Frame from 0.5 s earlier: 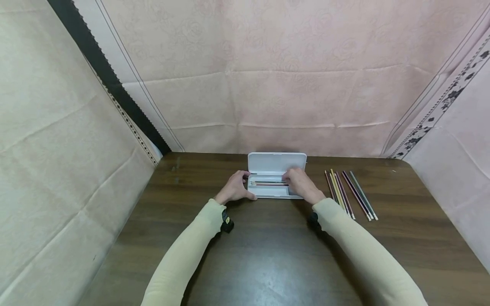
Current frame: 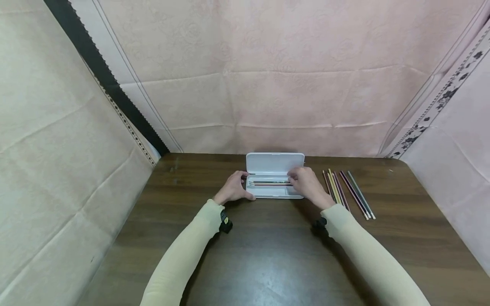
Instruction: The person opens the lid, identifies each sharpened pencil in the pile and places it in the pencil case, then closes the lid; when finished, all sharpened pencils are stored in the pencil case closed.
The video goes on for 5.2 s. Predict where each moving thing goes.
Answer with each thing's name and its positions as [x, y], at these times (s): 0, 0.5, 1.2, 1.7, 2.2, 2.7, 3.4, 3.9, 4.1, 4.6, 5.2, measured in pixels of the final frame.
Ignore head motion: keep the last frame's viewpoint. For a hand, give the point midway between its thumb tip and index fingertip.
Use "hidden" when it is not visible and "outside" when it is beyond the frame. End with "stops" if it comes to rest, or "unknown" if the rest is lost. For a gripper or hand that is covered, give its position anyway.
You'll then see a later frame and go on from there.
lavender pencil: [341, 192] [341, 192] [341, 192] [341, 192] [341, 192] [343, 194] [343, 192] [339, 187] [335, 183] [323, 181] [293, 177]
right hand: [287, 177] [306, 179] [328, 191] [337, 200] [341, 200] [343, 205] [343, 203] [340, 197] [336, 194] [327, 189] [305, 184]

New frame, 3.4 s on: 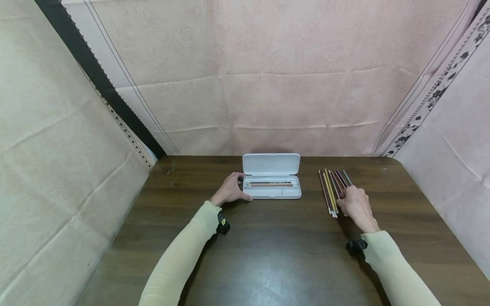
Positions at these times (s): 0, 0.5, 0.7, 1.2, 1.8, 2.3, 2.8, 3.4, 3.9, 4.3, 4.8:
lavender pencil: [338, 191] [334, 186] [330, 182] [318, 180] [289, 177] [276, 177] [270, 178] stops
right hand: [338, 201] [335, 196] [332, 193] [322, 189] [301, 184] [288, 180] [281, 178] [278, 180] [281, 181] [281, 181] [290, 177]

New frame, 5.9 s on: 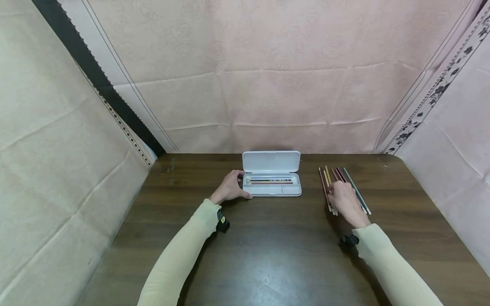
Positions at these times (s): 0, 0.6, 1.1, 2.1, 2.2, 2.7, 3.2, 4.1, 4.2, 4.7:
pale yellow pencil: [330, 184] [330, 184] [332, 189] [325, 183] [323, 182] [306, 177] [288, 175] [271, 180] stops
right hand: [331, 196] [335, 198] [335, 199] [326, 193] [324, 190] [312, 186] [298, 184] [278, 181] stops

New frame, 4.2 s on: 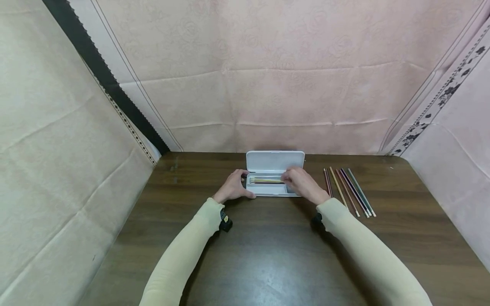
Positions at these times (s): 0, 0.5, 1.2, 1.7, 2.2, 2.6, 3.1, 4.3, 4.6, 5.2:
right hand: [281, 182] [280, 181] [281, 181] [286, 178] [305, 176] [317, 183] [325, 195] [327, 197] [327, 198] [323, 195]

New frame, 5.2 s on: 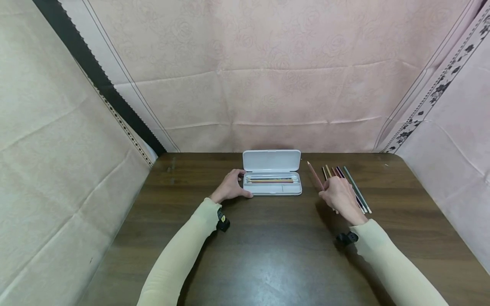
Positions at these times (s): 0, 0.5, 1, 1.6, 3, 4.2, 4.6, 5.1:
pinkish-red pencil: [320, 183] [305, 181] [284, 176] [273, 177] stops
right hand: [320, 193] [308, 190] [293, 183] [282, 177] [278, 176] [282, 171] [293, 157] [294, 156]

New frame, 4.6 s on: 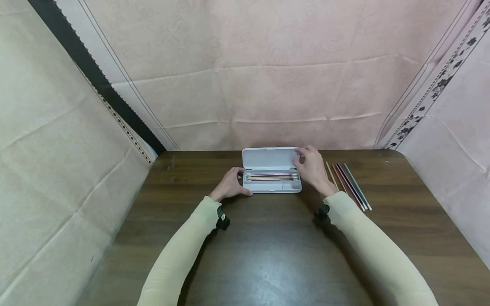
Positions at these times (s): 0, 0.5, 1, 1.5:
right hand: [293, 155] [294, 154] [293, 165] [289, 174]

